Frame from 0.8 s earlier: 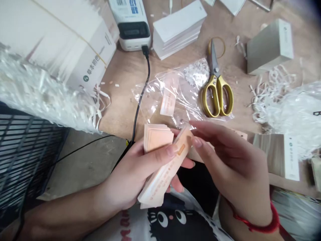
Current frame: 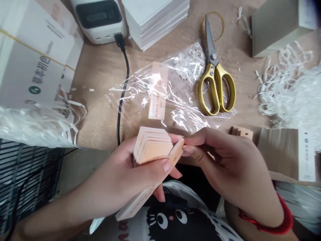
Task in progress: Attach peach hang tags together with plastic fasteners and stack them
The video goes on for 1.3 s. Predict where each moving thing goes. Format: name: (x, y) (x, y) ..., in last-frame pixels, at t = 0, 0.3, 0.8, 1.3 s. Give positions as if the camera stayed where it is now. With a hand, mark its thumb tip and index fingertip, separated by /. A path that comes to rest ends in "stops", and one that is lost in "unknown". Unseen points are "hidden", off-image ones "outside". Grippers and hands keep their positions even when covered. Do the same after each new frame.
stack of peach hang tags: (153, 149) (158, 144) (152, 134) (145, 114)
small bundle of peach hang tags: (153, 181) (159, 171) (156, 163) (158, 142)
left hand: (181, 160)/(180, 141) (186, 155)/(184, 137) (187, 147)/(175, 125) (183, 127)/(166, 101)
right hand: (188, 148)/(185, 152) (194, 141)/(188, 148) (194, 136)/(184, 137) (178, 146)/(176, 116)

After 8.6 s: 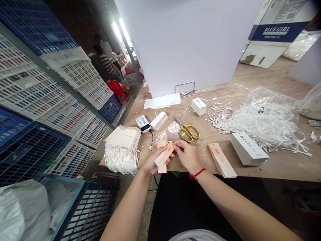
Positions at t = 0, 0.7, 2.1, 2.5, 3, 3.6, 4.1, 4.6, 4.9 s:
stack of peach hang tags: (161, 150) (162, 151) (160, 150) (161, 157) (162, 154) (164, 155) (163, 156) (160, 156) (157, 157)
small bundle of peach hang tags: (165, 155) (165, 155) (164, 156) (186, 151) (220, 160) stops
left hand: (167, 147)/(172, 149) (168, 148)/(172, 150) (168, 148)/(170, 147) (166, 144)/(169, 147) (160, 141)/(170, 145) (163, 144)/(171, 146) (164, 144)/(169, 144) (163, 144)/(169, 146) (164, 146)/(167, 150)
right hand: (175, 146)/(173, 146) (176, 146)/(173, 147) (161, 171)/(169, 139) (185, 165)/(183, 134) (234, 173)/(204, 147) (182, 174)/(176, 135) (168, 170)/(160, 140) (165, 173)/(161, 150) (165, 171)/(161, 147)

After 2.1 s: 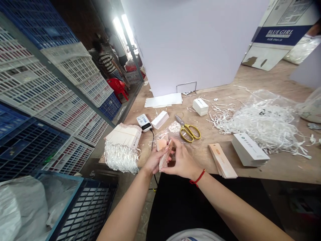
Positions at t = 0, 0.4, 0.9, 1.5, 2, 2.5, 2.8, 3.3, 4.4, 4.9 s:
stack of peach hang tags: (161, 149) (162, 156) (163, 153) (165, 154) (164, 155) (161, 155) (158, 156) (160, 155) (164, 150) (165, 150)
small bundle of peach hang tags: (166, 155) (188, 151) (222, 161) stops
left hand: (170, 147)/(171, 146) (167, 143)/(170, 147) (161, 140)/(171, 144) (164, 143)/(172, 145) (165, 143)/(170, 143) (164, 143)/(170, 145) (165, 145)/(168, 149) (167, 147)/(169, 146) (172, 146)/(175, 151) (173, 146)/(176, 151)
right hand: (162, 170)/(171, 138) (187, 165)/(185, 133) (235, 173)/(205, 147) (183, 173)/(178, 135) (168, 169)/(161, 139) (166, 172)/(162, 149) (166, 170)/(163, 146) (163, 174)/(161, 142) (177, 150)/(173, 148) (178, 150)/(175, 148)

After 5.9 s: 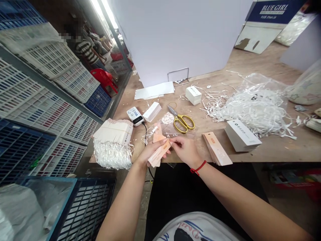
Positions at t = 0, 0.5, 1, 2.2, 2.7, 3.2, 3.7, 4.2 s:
small bundle of peach hang tags: (160, 153) (162, 151) (166, 151) (164, 150) (168, 153) (168, 142) stops
left hand: (167, 139)/(170, 143) (165, 136)/(167, 139) (167, 135)/(166, 137) (166, 136)/(169, 139) (175, 139)/(169, 135) (174, 146)/(166, 137) (171, 146)/(166, 140) (167, 146)/(166, 136)
right hand: (172, 142)/(167, 142) (171, 143)/(164, 140) (173, 145)/(164, 137) (174, 143)/(165, 140) (176, 137)/(172, 138) (175, 139)/(174, 140) (171, 141)/(171, 142) (170, 139)/(170, 139)

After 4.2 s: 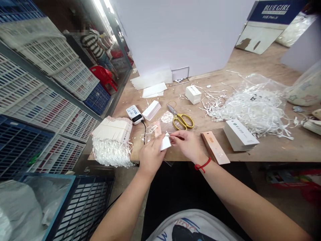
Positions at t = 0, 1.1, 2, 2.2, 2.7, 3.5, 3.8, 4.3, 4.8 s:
small bundle of peach hang tags: (166, 142) (165, 138) (165, 141) (163, 140) (163, 141) (163, 138) (163, 136) (167, 134) (160, 139)
left hand: (166, 145)/(165, 134) (167, 143)/(169, 134) (166, 143)/(167, 139) (165, 145)/(164, 137) (166, 145)/(166, 135) (164, 142)/(165, 136) (161, 138)/(163, 139) (164, 137)/(166, 137) (162, 144)/(160, 137)
right hand: (168, 137)/(169, 137) (169, 137)/(172, 138) (171, 138)/(170, 141) (173, 136)/(171, 138) (167, 138)/(170, 139) (165, 137)/(167, 137) (170, 136)/(166, 139) (174, 134)/(166, 133) (173, 137)/(170, 140)

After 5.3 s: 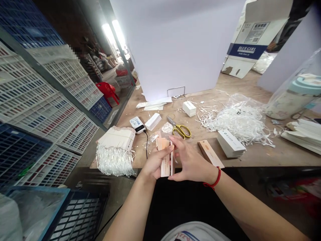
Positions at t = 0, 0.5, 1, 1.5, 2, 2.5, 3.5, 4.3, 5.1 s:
stack of peach hang tags: (164, 157) (172, 158) (169, 159) (168, 163) (165, 167) (158, 165) (157, 160) (156, 159) (159, 151)
small bundle of peach hang tags: (172, 159) (208, 153) (207, 153) stops
small bundle of peach hang tags: hidden hidden hidden hidden (169, 162) (168, 160) (163, 156) (162, 157) (160, 159)
left hand: (176, 147)/(174, 143) (171, 146)/(179, 146) (172, 149)/(177, 148) (168, 149)/(173, 148) (166, 151)/(172, 152) (165, 150)/(170, 153) (164, 148)/(169, 151) (163, 148)/(168, 151) (165, 150)/(170, 153)
right hand: (171, 178)/(170, 138) (218, 169)/(197, 139) (196, 178)/(183, 136) (177, 180)/(166, 140) (171, 187)/(165, 139) (170, 181)/(164, 141) (162, 172)/(161, 139) (161, 162)/(161, 138) (174, 148)/(167, 149)

